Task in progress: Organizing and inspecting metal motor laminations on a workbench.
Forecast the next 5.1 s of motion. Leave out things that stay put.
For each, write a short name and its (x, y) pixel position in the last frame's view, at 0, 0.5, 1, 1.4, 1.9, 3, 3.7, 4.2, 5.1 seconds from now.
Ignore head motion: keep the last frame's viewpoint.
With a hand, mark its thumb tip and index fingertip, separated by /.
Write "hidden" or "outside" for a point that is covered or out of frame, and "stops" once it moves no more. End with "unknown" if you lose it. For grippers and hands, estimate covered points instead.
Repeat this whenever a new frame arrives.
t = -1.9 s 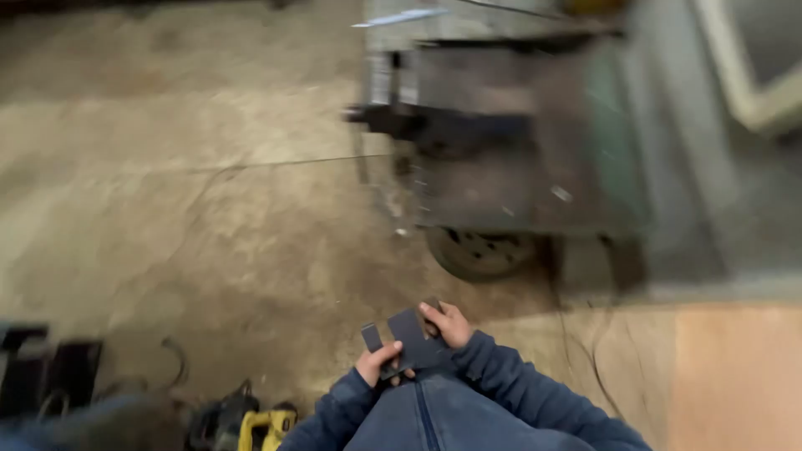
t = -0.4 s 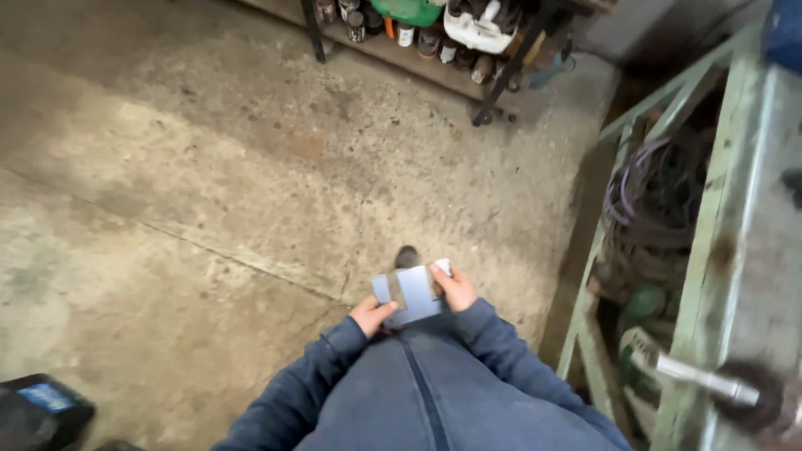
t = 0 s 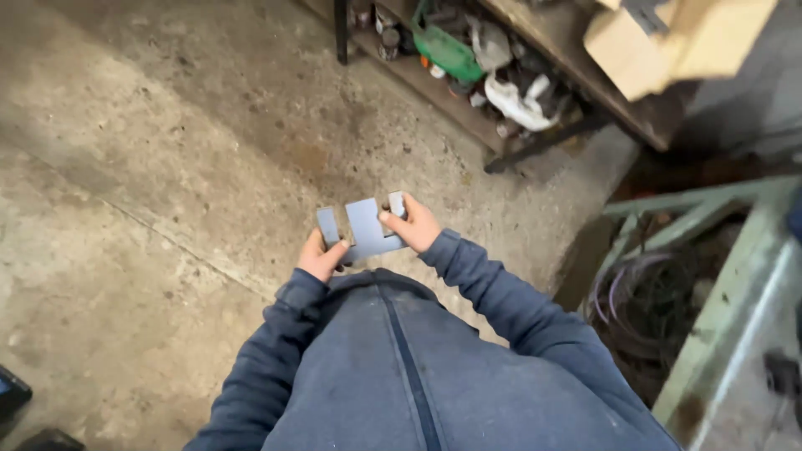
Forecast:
stack of grey E-shaped laminations with rust marks: (365, 229) outside outside outside outside outside outside outside outside
left hand: (348, 245)/(343, 233) (300, 9)/(294, 9) outside outside outside outside outside outside outside
right hand: (387, 216)/(391, 212) outside/(356, 2) outside outside outside outside outside outside outside

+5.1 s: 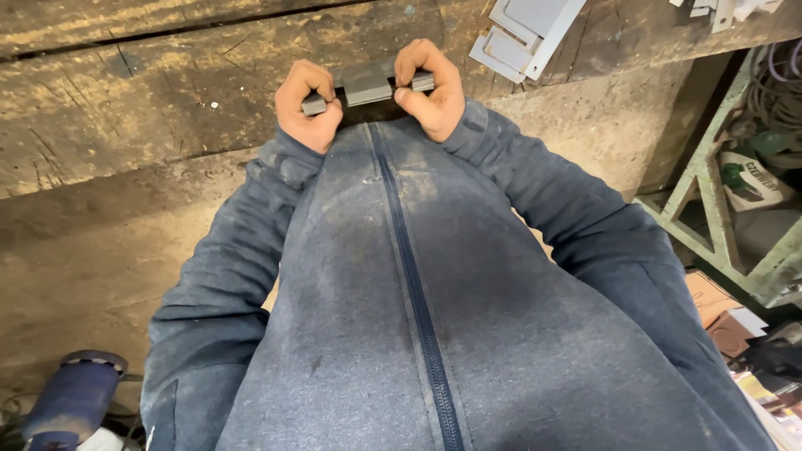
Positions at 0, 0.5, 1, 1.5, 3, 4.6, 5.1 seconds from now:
stack of grey E-shaped laminations with rust marks: (367, 89) (363, 82) (353, 89) (345, 74) (342, 50) stops
left hand: (333, 101)/(323, 96) (334, 86)/(323, 82) (325, 88)/(315, 89) (317, 82)/(307, 80) (303, 34)/(279, 0) (305, 35)/(285, 12) (313, 57)/(291, 1)
right hand: (399, 95)/(403, 78) (389, 88)/(396, 80) (388, 82)/(400, 79) (378, 71)/(386, 71) (385, 77)/outside unknown

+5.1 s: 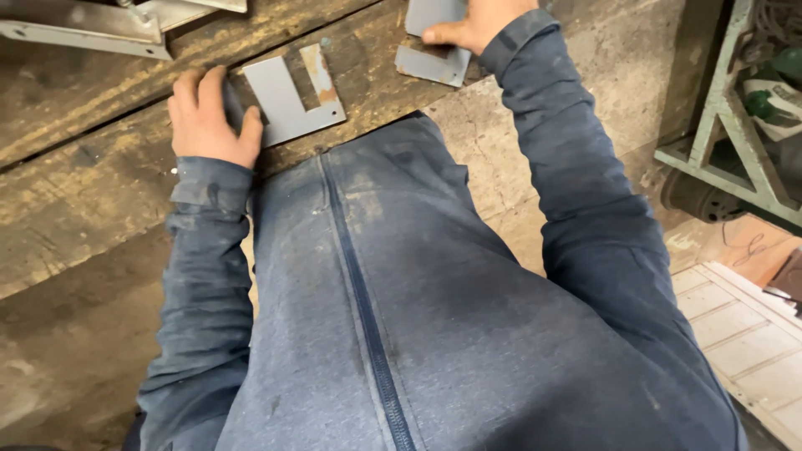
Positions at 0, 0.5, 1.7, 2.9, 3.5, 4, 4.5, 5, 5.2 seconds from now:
small bunch of grey E-shaped laminations: hidden (431, 57) (414, 97) (446, 81) (447, 54) (443, 65) (451, 64) (450, 75) (429, 87)
left hand: (252, 114)/(218, 72) (265, 121)/(228, 75) (356, 168)/(360, 148) (421, 130)/(415, 124) (413, 87)/(407, 60) (417, 67)/(405, 71) (416, 65)/(410, 56) (412, 72)/(409, 59) (393, 95)/(391, 86)

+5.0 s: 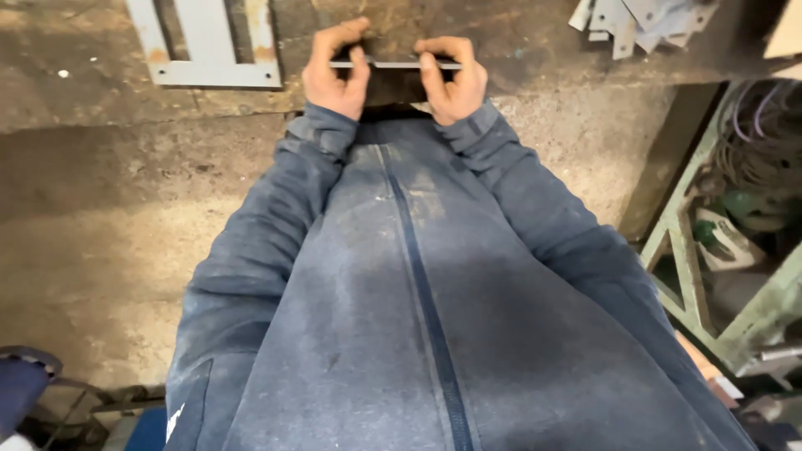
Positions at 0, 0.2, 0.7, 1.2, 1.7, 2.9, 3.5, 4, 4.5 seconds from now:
small bunch of grey E-shaped laminations: (395, 65) (366, 66) (195, 38) (198, 29) (194, 21) (195, 29) stops
left hand: (354, 46)/(352, 29) (323, 60)/(321, 49) (151, 27)/(135, 17) (97, 6)/outside (140, 45)/outside (120, 23)/outside outside unknown
right hand: (425, 57)/(426, 44) (400, 56)/(406, 48) (246, 35)/(269, 33) (257, 21)/(277, 29) (236, 28)/(263, 21) (363, 17)/outside outside outside outside

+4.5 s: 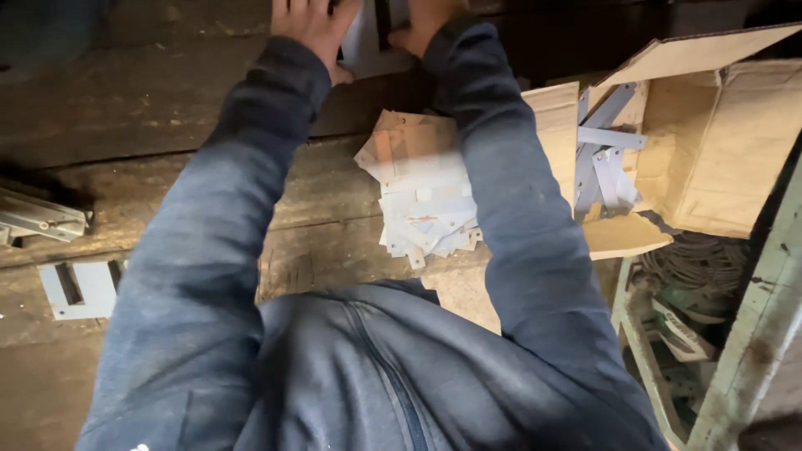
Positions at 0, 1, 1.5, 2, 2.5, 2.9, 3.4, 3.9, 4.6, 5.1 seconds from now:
thin stack of grey E-shaped laminations: (370, 40) (289, 234) (284, 248) (128, 295) (100, 293) (94, 290) (98, 283) (79, 289) (89, 285) (80, 287)
left hand: (349, 65)/outside (258, 249)/(252, 243) (248, 259)/(240, 253) (85, 310)/(75, 302) (32, 308)/(28, 296) (31, 308)/(9, 289) (50, 303)/(18, 280) (73, 306)/outside (55, 324)/(50, 274) (58, 327)/outside
right hand: (393, 36)/outside (298, 234)/(302, 215) (301, 243)/(305, 241) (144, 302)/(151, 286) (114, 305)/(121, 260) (123, 293)/(126, 245) (128, 285)/(123, 241) (110, 328)/(53, 281) (136, 316)/(75, 271) (112, 326)/(138, 262)

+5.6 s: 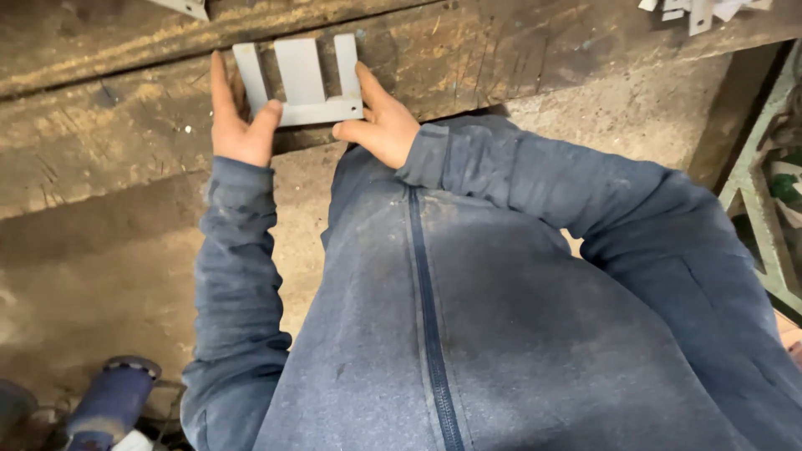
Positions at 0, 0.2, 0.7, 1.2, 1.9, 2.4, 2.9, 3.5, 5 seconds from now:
loose handful of E-shaped laminations: hidden hidden hidden outside outside outside (534, 26) outside (530, 11)
thin grey E-shaped lamination sheets: hidden hidden hidden hidden hidden outside outside (575, 27) (573, 38)
left hand: (273, 103)/(215, 54) (266, 102)/(213, 55) (257, 103)/(213, 61) outside outside (505, 13)/outside (499, 38)/(494, 20) (475, 25)/(498, 1) (476, 46)/(491, 13)
right hand: (342, 126)/(361, 60) (344, 123)/(362, 58) (373, 106)/(372, 52) outside outside outside outside (606, 29)/(620, 1) (635, 24)/(626, 11)

